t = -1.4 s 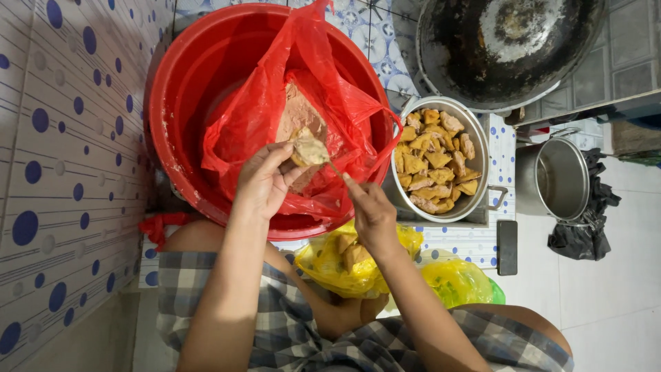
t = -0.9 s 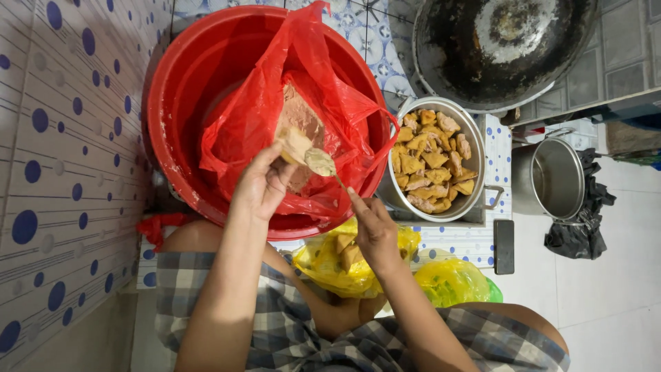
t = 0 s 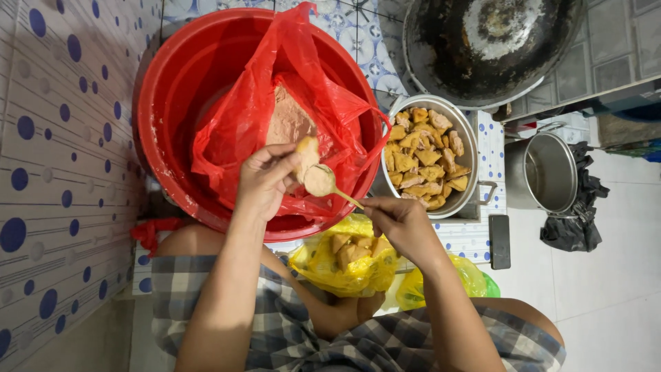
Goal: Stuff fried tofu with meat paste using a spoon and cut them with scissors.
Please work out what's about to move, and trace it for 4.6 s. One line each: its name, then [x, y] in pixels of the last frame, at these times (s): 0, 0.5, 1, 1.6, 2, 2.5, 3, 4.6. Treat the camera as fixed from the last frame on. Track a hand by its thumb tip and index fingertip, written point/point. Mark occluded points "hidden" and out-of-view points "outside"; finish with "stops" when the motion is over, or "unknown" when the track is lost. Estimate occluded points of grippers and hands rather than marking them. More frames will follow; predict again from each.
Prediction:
gold metal spoon: [333, 189] [356, 155] [334, 161] [435, 153] [450, 167] [505, 136] [465, 174] hidden
fried tofu piece stuffed with meat paste: [306, 158] [324, 186] [339, 202] [431, 183] [440, 187] [452, 184] stops
left hand: [297, 157]/[293, 146] [315, 179]/[316, 168] [333, 192]/[337, 188] [324, 171]/[329, 170] [327, 172]/[330, 169] [364, 220]/[365, 216] [360, 246]/[354, 237] [354, 198]/[352, 180]
right hand: [371, 212]/[359, 203] [383, 189]/[375, 179] [340, 216]/[348, 174] [422, 195]/[438, 175] [451, 192]/[457, 180] [485, 161]/[491, 156] [473, 210]/[450, 218] unknown

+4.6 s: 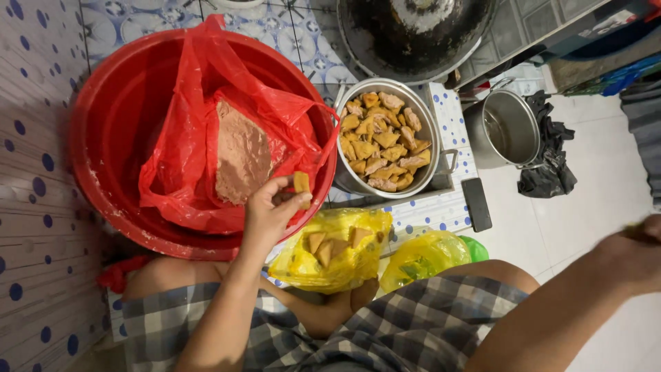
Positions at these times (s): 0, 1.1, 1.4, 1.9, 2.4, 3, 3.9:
gold metal spoon: hidden [295, 143] [288, 148] [294, 145] [250, 125] [236, 112] hidden
golden fried tofu piece: [302, 184] [293, 174] [287, 177] [291, 180] [250, 170] [215, 154] [215, 154]
left hand: [310, 197]/[305, 180] [288, 184]/[284, 169] [281, 184]/[280, 172] [283, 186]/[283, 176] [245, 170]/[243, 163] [216, 165]/[212, 155] [213, 161]/[209, 154]

